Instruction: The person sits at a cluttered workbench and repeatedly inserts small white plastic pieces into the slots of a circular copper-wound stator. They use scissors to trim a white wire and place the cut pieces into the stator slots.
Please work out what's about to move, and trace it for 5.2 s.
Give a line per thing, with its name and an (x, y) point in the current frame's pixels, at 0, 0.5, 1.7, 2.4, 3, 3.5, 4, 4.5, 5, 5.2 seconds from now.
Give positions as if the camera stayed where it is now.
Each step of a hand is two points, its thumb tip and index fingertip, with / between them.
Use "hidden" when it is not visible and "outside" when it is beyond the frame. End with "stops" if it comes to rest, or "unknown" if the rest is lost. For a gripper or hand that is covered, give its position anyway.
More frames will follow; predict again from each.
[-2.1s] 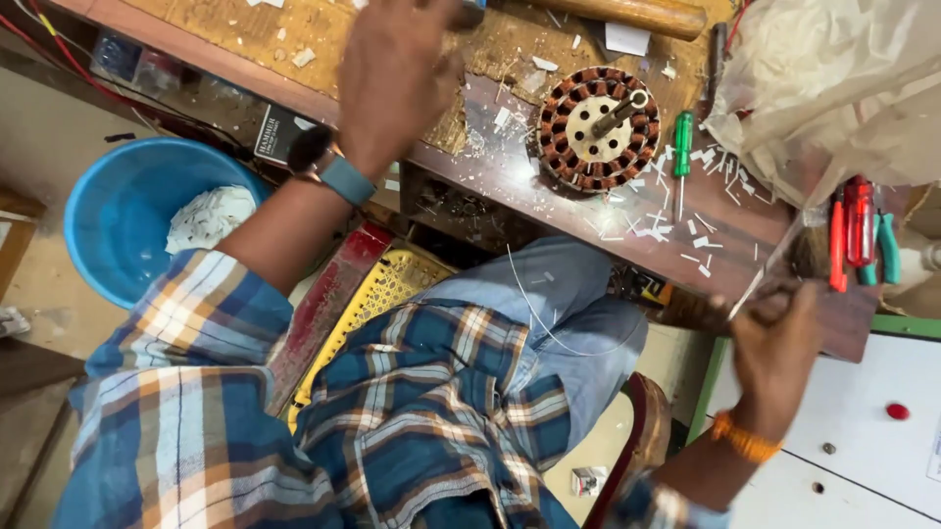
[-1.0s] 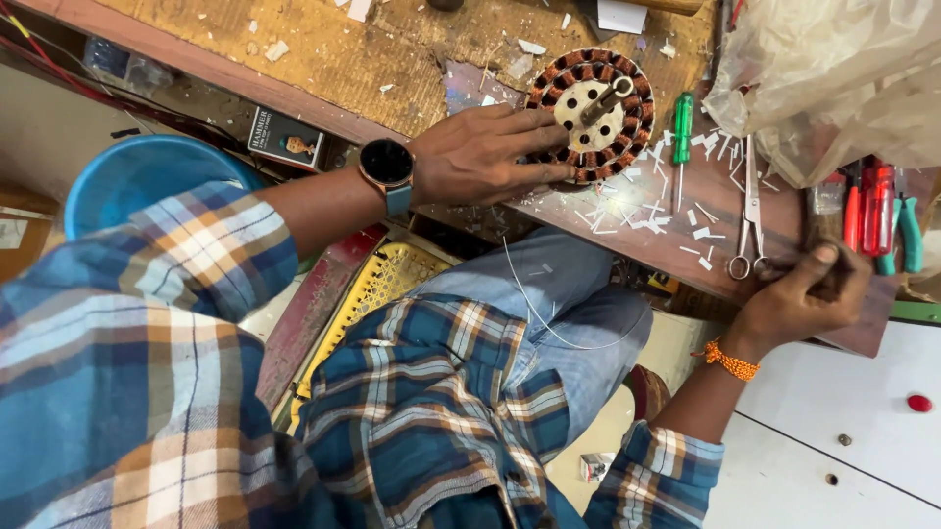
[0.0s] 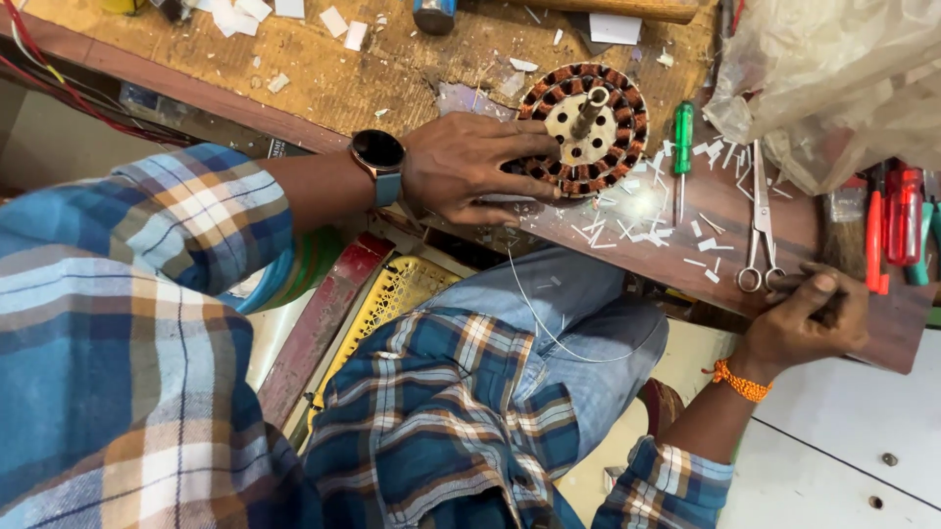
copper-wound circular stator: (584, 129) (589, 131) (588, 121) (596, 114) (598, 95) (595, 104) (582, 104) stops
left hand: (509, 221)/(553, 194) (513, 225)/(549, 193) (528, 187)/(543, 135) (573, 167)/(581, 164) (571, 122)/(566, 132) (573, 135)/(560, 130) (497, 254)/(493, 246) (599, 304)/(595, 295) (602, 332)/(597, 319) (621, 345)/(616, 326)
right hand: (830, 277)/(804, 277) (835, 287)/(810, 283) (725, 340)/(703, 340) (714, 331)/(693, 332) (694, 424)/(649, 418) outside (568, 449)/(549, 461) (598, 369)/(590, 388) (578, 477)/(534, 485) outside

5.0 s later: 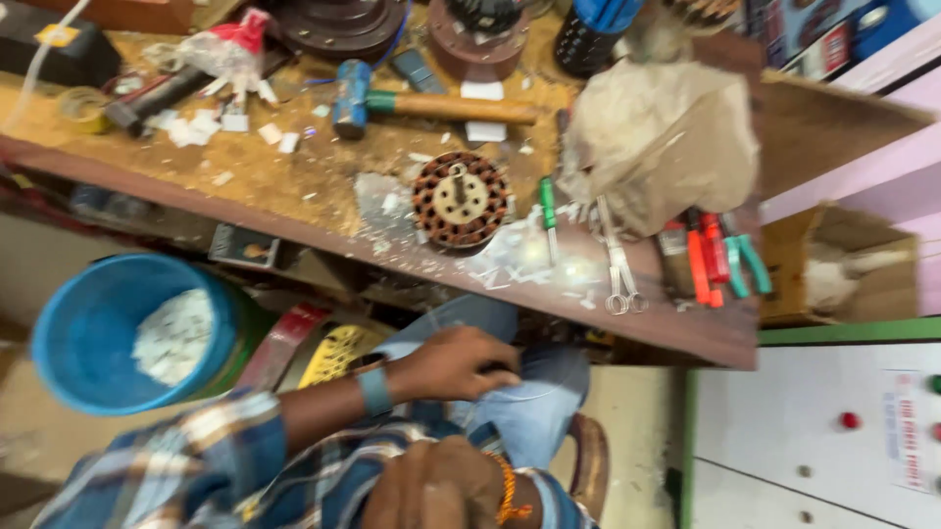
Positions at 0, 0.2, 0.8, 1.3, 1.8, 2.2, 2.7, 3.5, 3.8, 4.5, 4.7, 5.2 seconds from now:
left hand: (511, 385)/(508, 375) (528, 394)/(522, 378) (436, 268)/(431, 258) (457, 250)/(461, 236) (453, 205)/(465, 210) (489, 305)/(498, 268) (500, 305)/(503, 298) (493, 304)/(497, 309) (490, 316)/(492, 308) (456, 247)/(456, 239) (453, 269)/(470, 240) (472, 267)/(473, 244)
right hand: (484, 508)/(447, 527) outside (692, 457)/(628, 422) (588, 335)/(577, 318) (502, 300)/(494, 298) (539, 308)/(519, 308) (504, 313)/(497, 312) (506, 318)/(501, 319) (505, 325)/(512, 316) (523, 331)/(525, 333) (543, 335)/(543, 336) (529, 336)/(531, 332)

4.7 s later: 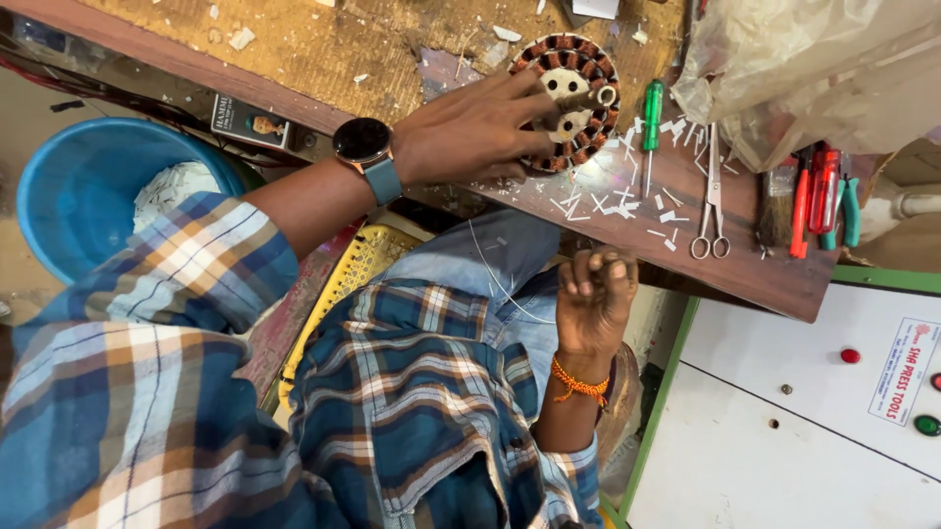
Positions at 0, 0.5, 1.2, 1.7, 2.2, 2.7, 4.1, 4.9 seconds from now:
left hand: (522, 181)/(547, 148) (541, 179)/(544, 151) (558, 179)/(572, 146) (581, 203)/(603, 159) (618, 212)/(638, 190) (587, 177)/(586, 161) (586, 172)/(590, 148) (579, 170)/(614, 117)
right hand: (617, 270)/(614, 269) (602, 270)/(603, 265) (724, 154)/(718, 150) (685, 207)/(685, 217) (637, 217)/(642, 216) (623, 231)/(627, 232) (626, 235)/(633, 248) (620, 173)/(640, 184)

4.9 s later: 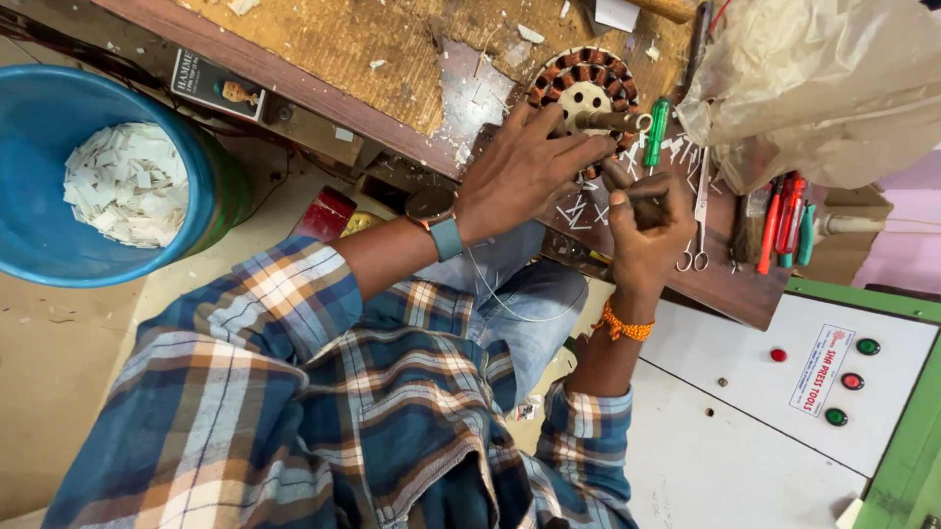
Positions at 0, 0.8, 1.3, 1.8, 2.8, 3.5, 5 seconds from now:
left hand: (572, 179)/(614, 132) (565, 169)/(612, 127) (570, 170)/(608, 127) (563, 163)/(607, 127) (561, 158)/(609, 133) (575, 180)/(591, 160) (571, 180)/(572, 178)
right hand: (616, 189)/(632, 199) (619, 198)/(627, 205) (619, 198)/(630, 201) (610, 195)/(624, 204) (607, 194)/(621, 199) (605, 189)/(609, 177) (610, 225)/(626, 202)

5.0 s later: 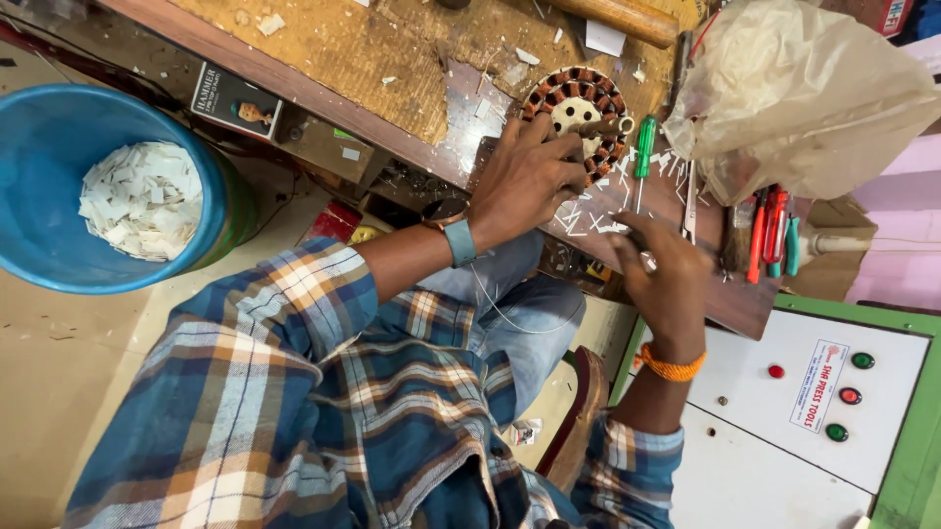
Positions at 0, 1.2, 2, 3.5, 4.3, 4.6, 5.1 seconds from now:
left hand: (570, 194)/(571, 192) (570, 195)/(574, 186) (572, 197)/(576, 186) (570, 197)/(575, 182) (573, 200)/(581, 187) (558, 198)/(573, 183) (541, 185)/(576, 150)
right hand: (608, 234)/(623, 212) (607, 218)/(642, 183) (603, 220)/(629, 166) (613, 222)/(637, 187) (613, 230)/(610, 232) (719, 210)/(725, 208) (645, 181)/(645, 177)

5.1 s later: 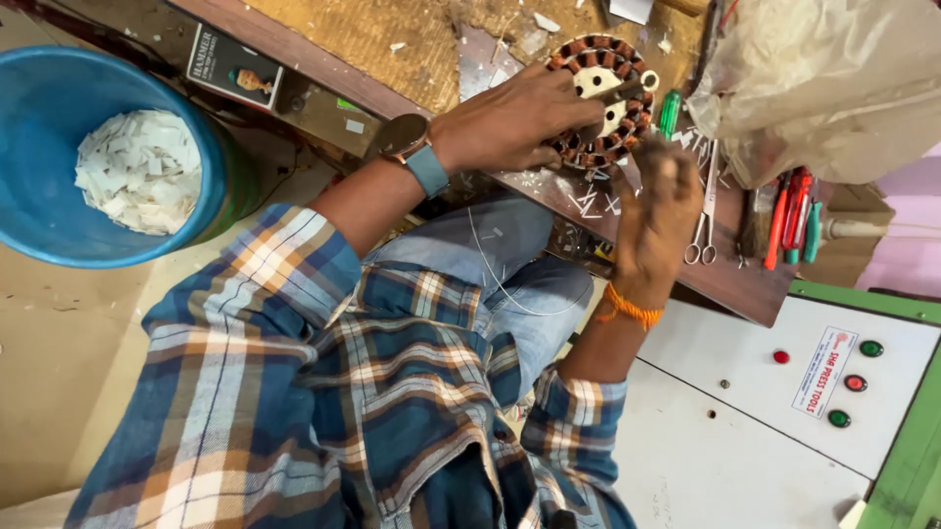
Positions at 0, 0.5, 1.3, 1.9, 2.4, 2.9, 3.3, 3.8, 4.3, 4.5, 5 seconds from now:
left hand: (553, 162)/(592, 125) (609, 185)/(621, 136) (613, 130)/(615, 120) (568, 171)/(597, 150) (582, 179)/(592, 137) (594, 202)/(638, 203) (608, 188)/(620, 175) (612, 207)/(607, 199) (592, 194)/(614, 159) (597, 193)/(634, 133) (595, 182)/(646, 133)
right hand: (665, 159)/(664, 155) (643, 209)/(644, 213) (613, 208)/(613, 207) (668, 233)/(661, 233) (666, 214)/(662, 216) (641, 207)/(633, 216) (629, 213)/(625, 218) (634, 214)/(626, 214) (658, 246)/(660, 249) (648, 270)/(641, 276) (632, 217)/(637, 226)

